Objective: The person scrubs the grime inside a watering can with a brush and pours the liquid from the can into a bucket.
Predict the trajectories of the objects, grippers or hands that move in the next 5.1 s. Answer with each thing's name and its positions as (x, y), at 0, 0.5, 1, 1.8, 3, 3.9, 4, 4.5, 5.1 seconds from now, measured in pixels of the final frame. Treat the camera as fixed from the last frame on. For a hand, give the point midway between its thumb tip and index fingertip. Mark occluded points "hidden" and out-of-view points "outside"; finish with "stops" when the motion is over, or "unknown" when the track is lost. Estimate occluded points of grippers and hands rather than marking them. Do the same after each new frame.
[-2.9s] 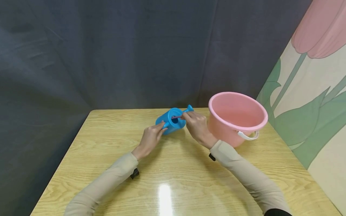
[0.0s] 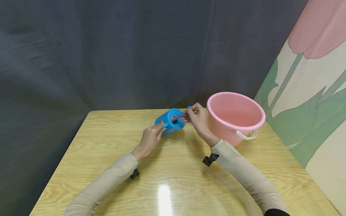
right hand: (192, 110) (183, 113) (187, 110) (183, 111) (186, 114) (184, 117) (184, 116) (181, 121) (183, 118)

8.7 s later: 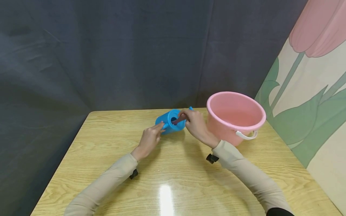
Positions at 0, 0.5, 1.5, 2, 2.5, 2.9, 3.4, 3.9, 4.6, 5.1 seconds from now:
right hand: (188, 117) (182, 121) (182, 122) (184, 123) (185, 121) (183, 121) (182, 120) (182, 120) (183, 116) (184, 114)

